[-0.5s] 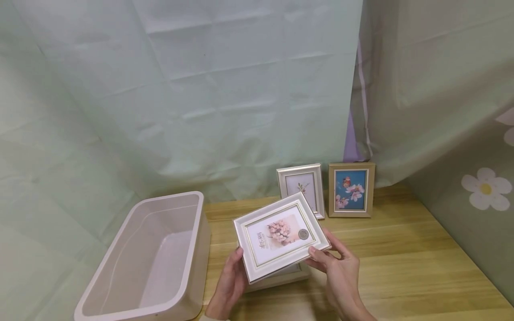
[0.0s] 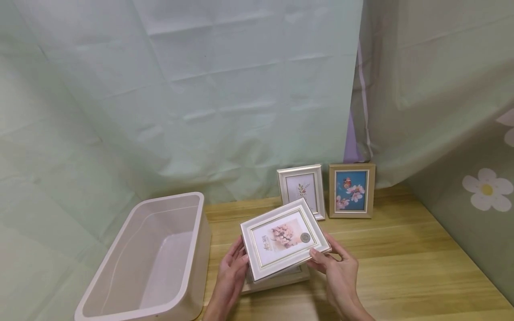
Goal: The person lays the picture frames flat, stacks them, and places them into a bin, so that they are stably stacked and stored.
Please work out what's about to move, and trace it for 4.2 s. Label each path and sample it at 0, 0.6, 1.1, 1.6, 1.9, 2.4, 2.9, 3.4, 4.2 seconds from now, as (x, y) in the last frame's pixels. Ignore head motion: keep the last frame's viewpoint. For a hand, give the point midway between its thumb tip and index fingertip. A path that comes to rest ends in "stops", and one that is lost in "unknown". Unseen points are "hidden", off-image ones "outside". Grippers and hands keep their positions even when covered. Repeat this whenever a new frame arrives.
white picture frame with pink bouquet print: (284, 238) (279, 241) (273, 249) (271, 253) (270, 254) (269, 256) stops
left hand: (236, 247) (243, 261) (238, 264) (236, 268) (236, 270) stops
right hand: (309, 242) (305, 246) (296, 254) (293, 262) (292, 263) (292, 266) (291, 267) (291, 266) (306, 194)

